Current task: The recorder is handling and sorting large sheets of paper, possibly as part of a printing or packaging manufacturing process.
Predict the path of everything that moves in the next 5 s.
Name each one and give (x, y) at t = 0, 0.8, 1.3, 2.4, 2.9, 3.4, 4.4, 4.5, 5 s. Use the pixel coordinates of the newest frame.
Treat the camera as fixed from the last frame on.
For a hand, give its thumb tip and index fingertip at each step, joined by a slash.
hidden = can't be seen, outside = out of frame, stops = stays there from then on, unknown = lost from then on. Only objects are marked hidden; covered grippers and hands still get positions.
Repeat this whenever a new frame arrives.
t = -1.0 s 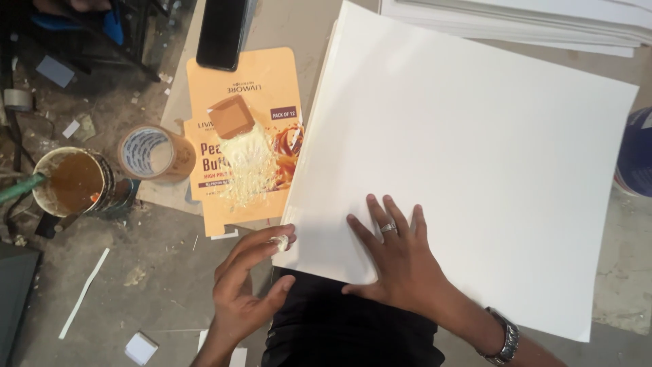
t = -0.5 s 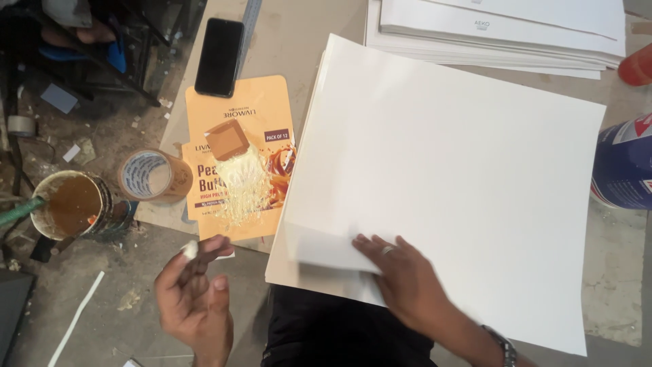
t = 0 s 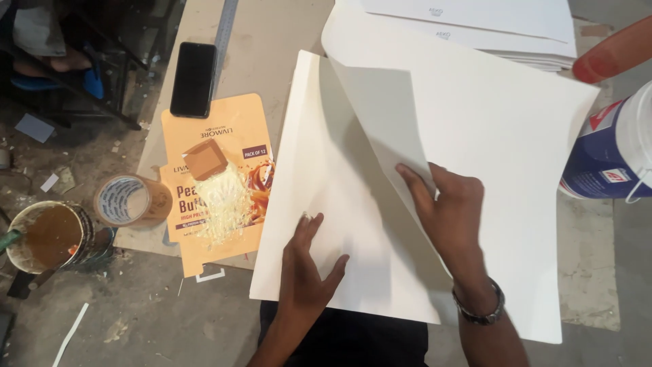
large white paper sheet with black lattice print: (453, 153) (432, 110) (432, 21) outside outside outside outside outside outside
left hand: (343, 259)/(311, 219) (287, 240)/(237, 212) (316, 245)/(264, 211) (340, 224)/(317, 197) (342, 223)/(314, 190) (341, 224)/(312, 187) (343, 225)/(316, 189) stops
right hand: (403, 172)/(406, 169) (416, 192)/(442, 163) (398, 51)/(406, 34) (378, 56)/(394, 32) (381, 49)/(396, 30) (382, 45)/(399, 26) (383, 44)/(402, 28) stops

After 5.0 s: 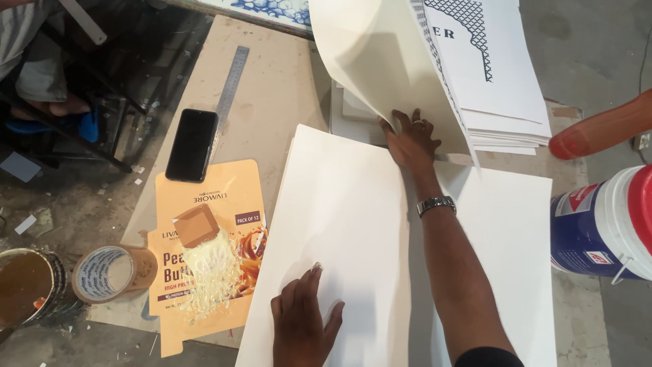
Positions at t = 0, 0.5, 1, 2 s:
large white paper sheet with black lattice print: (397, 69) (397, 71) (394, 67) (499, 266)
right hand: (380, 123)/(396, 112) (383, 128)/(398, 111) (384, 128)/(400, 110) (360, 171)/(362, 169)

